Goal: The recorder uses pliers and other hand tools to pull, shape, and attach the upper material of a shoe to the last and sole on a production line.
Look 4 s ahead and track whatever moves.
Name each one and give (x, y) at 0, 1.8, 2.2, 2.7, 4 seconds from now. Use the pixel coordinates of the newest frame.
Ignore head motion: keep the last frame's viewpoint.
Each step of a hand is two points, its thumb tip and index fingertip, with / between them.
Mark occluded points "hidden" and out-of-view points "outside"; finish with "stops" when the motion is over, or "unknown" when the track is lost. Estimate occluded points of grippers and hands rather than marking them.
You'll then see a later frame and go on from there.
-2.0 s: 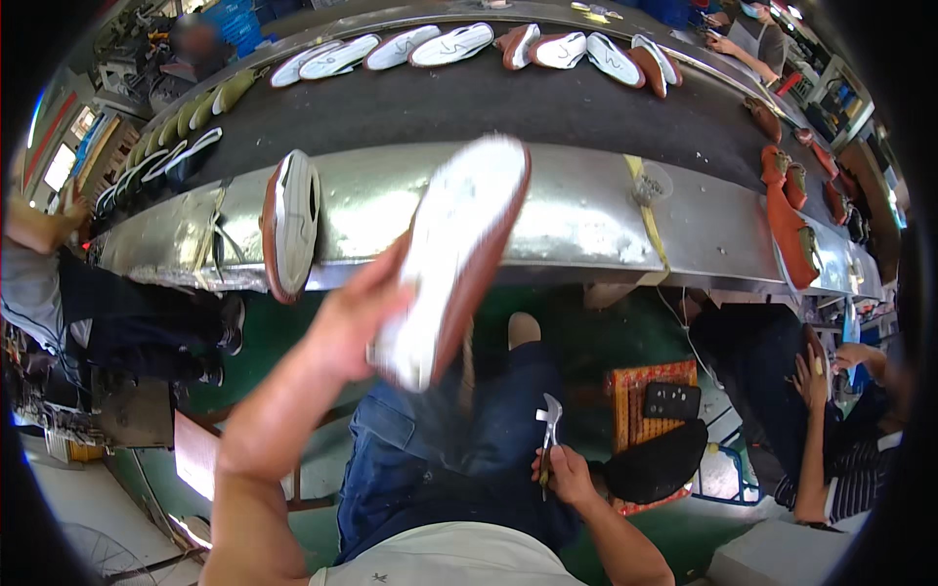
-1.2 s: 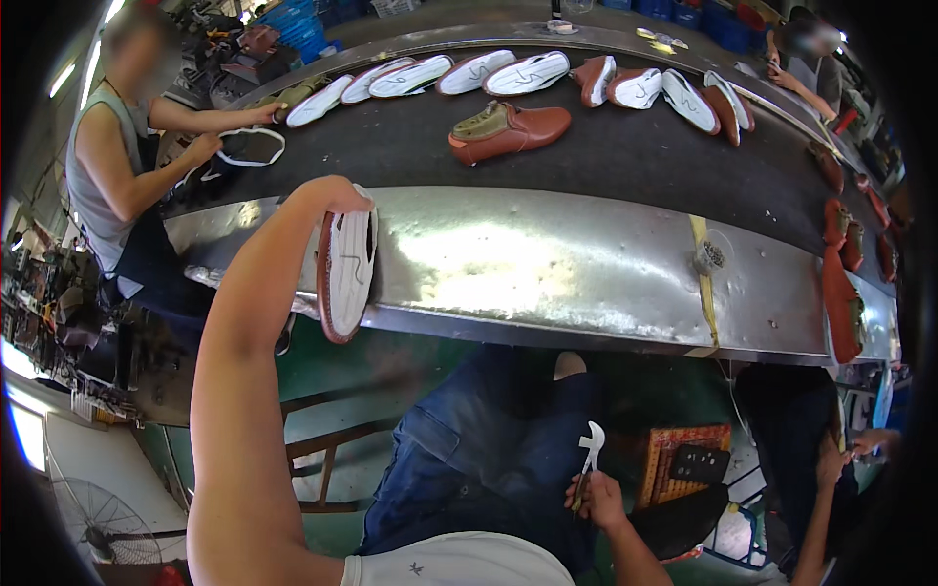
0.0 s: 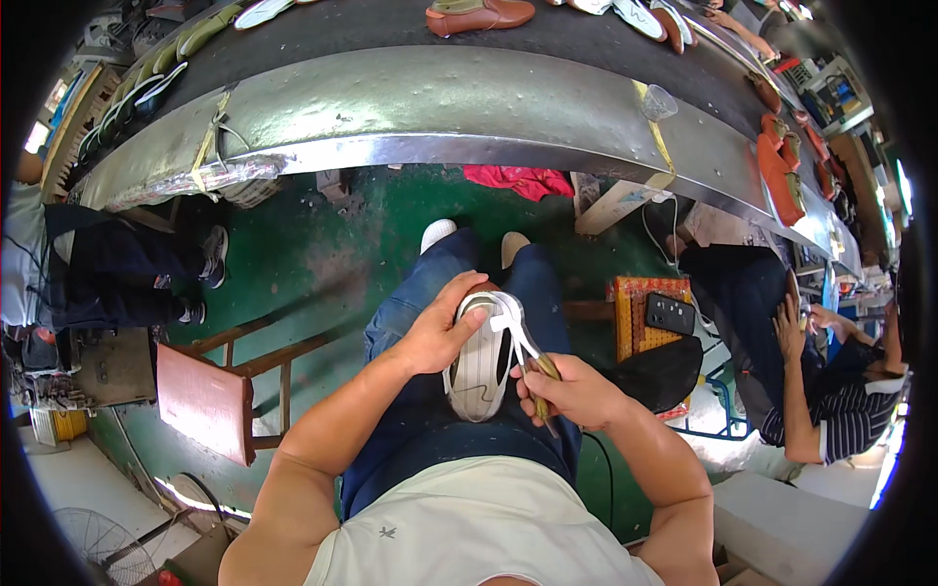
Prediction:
metal lasting pliers: (525, 349) (542, 319) (552, 325) (550, 378) (550, 333)
brown shoe with white sole on a last: (481, 356) (499, 382) (499, 350) (517, 358) (516, 350)
left hand: (481, 315)/(483, 278) (502, 416)/(499, 376) (484, 334)/(485, 330) (490, 394)/(484, 335) (510, 374)/(525, 333)
right hand: (523, 380)/(516, 386) (518, 357)/(512, 338) (512, 359)/(526, 343) (563, 406)/(565, 384) (553, 351)/(561, 350)

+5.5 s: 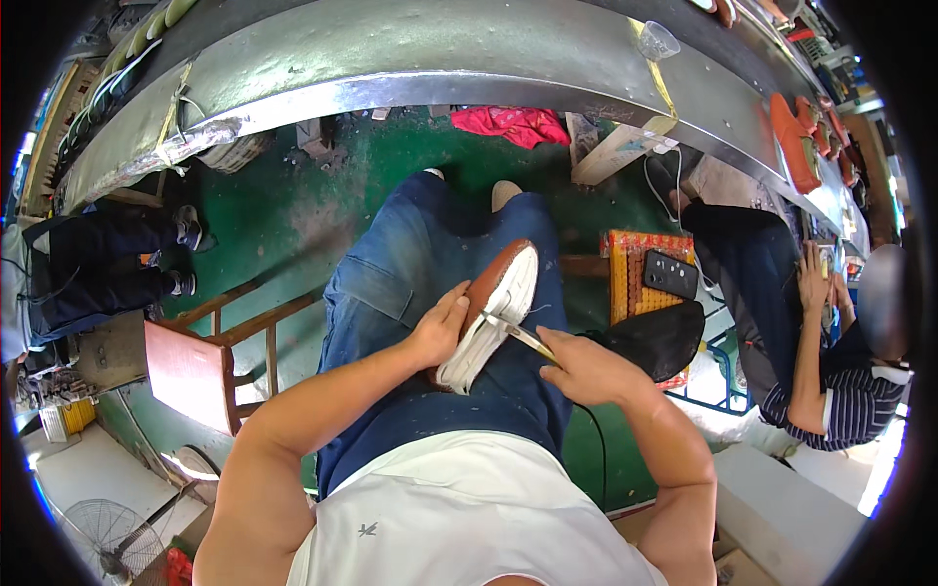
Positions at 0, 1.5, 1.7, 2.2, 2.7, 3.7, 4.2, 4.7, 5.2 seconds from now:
metal lasting pliers: (522, 335) (553, 310) (523, 285) (517, 301) (671, 189) (713, 87) (714, 90) (721, 98) (717, 83)
brown shoe with white sole on a last: (488, 316) (493, 311) (494, 310) (496, 309) (510, 175) (686, 6) (702, 22) stops
brown shoe with white sole on a last: hidden hidden hidden hidden outside outside outside outside (338, 34)
brown shoe with white sole on a last: hidden hidden hidden hidden outside outside outside outside (273, 52)
left hand: (462, 299)/(467, 287) (486, 316)/(503, 279) (486, 322)/(481, 277) (473, 350)/(468, 285) (447, 163)/(513, 175) (689, 30)/(671, 8) outside outside (271, 93)/(259, 77)
right hand: (542, 369)/(542, 330) (546, 333)/(537, 344) (529, 303)/(537, 319) (533, 324)/(534, 329) (674, 205)/(655, 215) (714, 103)/(730, 107) (717, 107)/(733, 107) (722, 114)/(737, 113) (717, 98)/(733, 100)

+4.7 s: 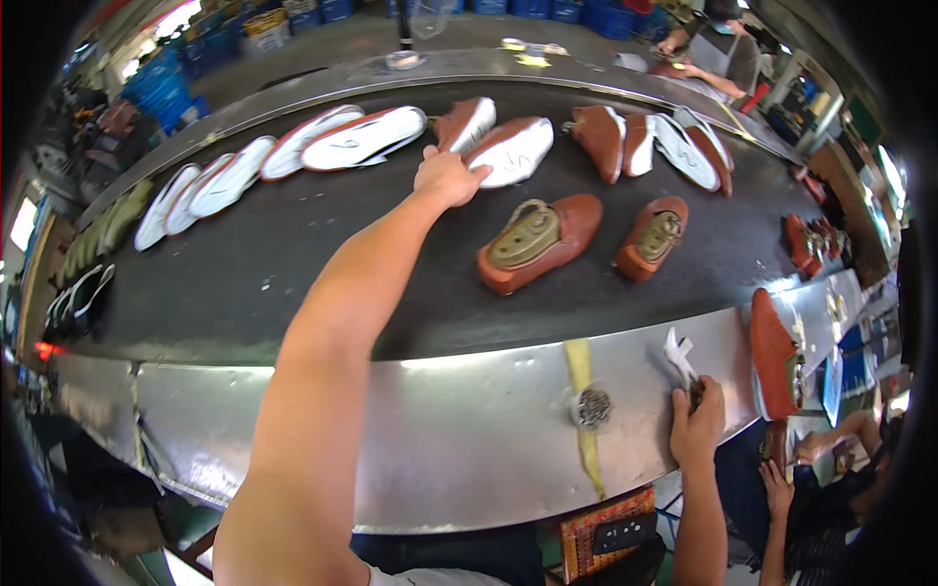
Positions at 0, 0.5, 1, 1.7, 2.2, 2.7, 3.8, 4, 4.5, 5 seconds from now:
metal lasting pliers: (683, 368) (680, 349) (488, 573) outside outside outside outside outside outside outside
brown shoe with white sole on a last: (509, 152) (248, 457) (270, 442) outside outside outside outside outside outside outside
brown shoe with white sole on a last: (463, 129) (204, 401) (200, 385) stops
left hand: (490, 174)/(454, 174) (220, 511)/(202, 483) (297, 428)/(272, 370) outside/(382, 582) outside/(391, 570) outside/(411, 572) outside outside outside outside
right hand: (681, 396)/(702, 380) (678, 375)/(699, 360) outside/(480, 583) outside outside outside outside outside outside outside

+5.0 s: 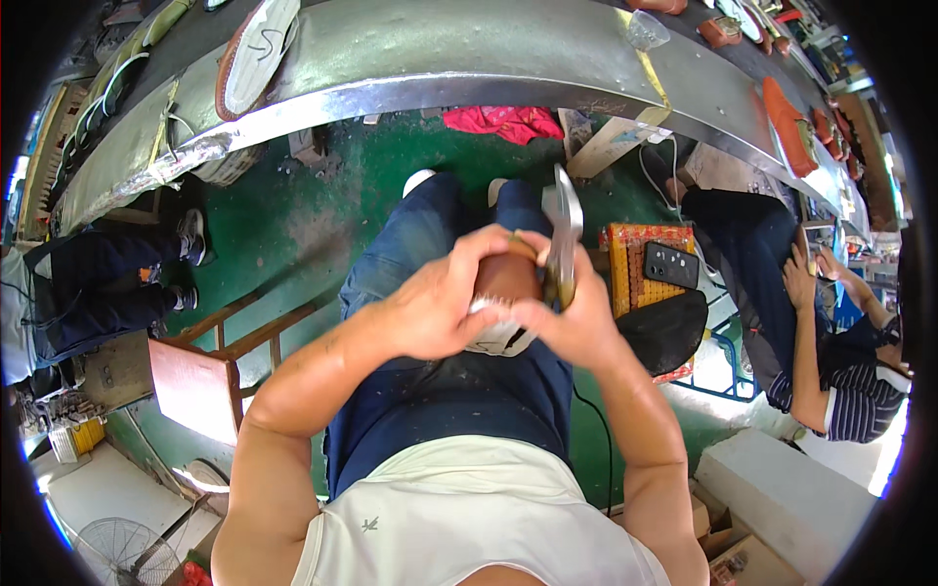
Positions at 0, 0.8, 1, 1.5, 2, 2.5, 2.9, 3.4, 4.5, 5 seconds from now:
metal lasting pliers: (563, 242) (548, 269) (540, 342) (521, 336) (545, 312) (536, 286) (517, 313) (574, 311) (497, 337) (511, 313)
brown shoe with white sole on a last: (503, 293) (489, 305) (501, 302) (502, 295) (508, 295) (503, 295) (498, 299) (482, 288) (481, 306) (494, 304)
left hand: (498, 312)/(502, 244) (462, 344)/(473, 283) (469, 351)/(458, 291) (458, 293)/(461, 280) (485, 319)/(502, 284) (489, 332)/(508, 291) (474, 353)/(459, 281) (509, 272)/(497, 211) (465, 312)/(460, 277) (478, 307)/(484, 263)
right hand: (508, 312)/(534, 247) (538, 320)/(550, 298) (550, 368)/(554, 351) (533, 365)/(541, 350) (555, 336)/(566, 329) (542, 303)/(554, 302) (528, 334)/(538, 328) (567, 343)/(562, 341) (507, 368)/(516, 357) (505, 347)/(501, 347)

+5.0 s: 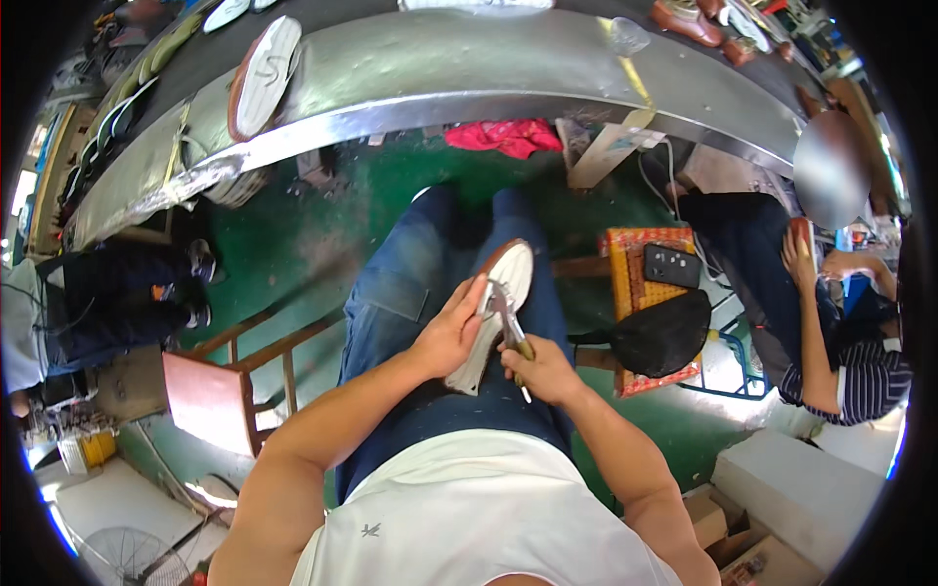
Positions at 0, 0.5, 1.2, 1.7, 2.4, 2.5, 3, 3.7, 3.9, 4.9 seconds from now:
metal lasting pliers: (511, 325) (512, 291) (491, 339) (695, 131) (698, 132) (698, 132) (698, 132) (710, 158) (653, 226) (494, 288)
brown shoe with white sole on a last: (686, 21) (686, 21) (686, 21) (686, 21) (697, 23) (709, 25) (684, 14) (696, 19) stops
brown shoe with white sole on a last: (491, 315) (489, 329) (485, 328) (408, 174) outside outside outside stops
brown shoe with white sole on a last: (476, 4) (476, 4) (476, 4) (476, 4) (476, 4) (476, 4) (502, 8) (339, 220) (424, 318) (453, 320)
left hand: (476, 319)/(480, 276) (473, 334)/(490, 298) (464, 370)/(451, 308) (364, 207)/(379, 165) (364, 18)/outside (389, 9)/outside (455, 8)/outside (342, 245)/(326, 145) (421, 281)/(402, 231) (434, 268)/(437, 234)
right hand: (504, 356)/(501, 357) (528, 309)/(536, 326) (508, 356)/(525, 353) (700, 145)/(714, 158) (664, 18)/(710, 39) (699, 30)/(711, 35) (680, 35)/(706, 32) (704, 174)/(713, 164) (630, 261)/(622, 260) (488, 315)/(496, 306)

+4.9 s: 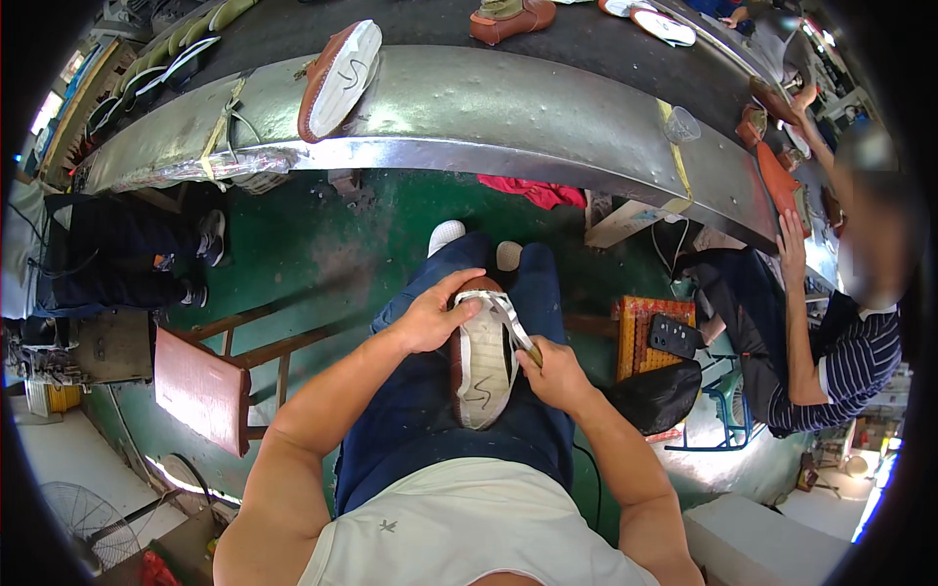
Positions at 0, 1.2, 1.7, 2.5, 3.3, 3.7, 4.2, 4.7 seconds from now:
metal lasting pliers: (517, 330) (544, 341) (521, 372) (534, 349) (531, 339) (542, 358) (560, 370) (533, 371)
brown shoe with white sole on a last: (482, 356) (498, 355) (506, 353) (504, 346) (503, 346) (515, 340) (498, 357) (517, 358)
left hand: (476, 305)/(482, 272) (478, 355)/(488, 308) (483, 392)/(472, 339) (493, 356)/(489, 318) (493, 372)/(486, 328) (484, 400)/(487, 322) (520, 332)/(511, 302) (489, 368)/(488, 353)
right hand: (517, 357)/(523, 350) (530, 375)/(547, 367) (551, 402)/(549, 364) (549, 374)/(553, 351) (541, 357)/(551, 360) (551, 381)/(551, 389) (561, 407)/(560, 398) (556, 404)/(566, 393)

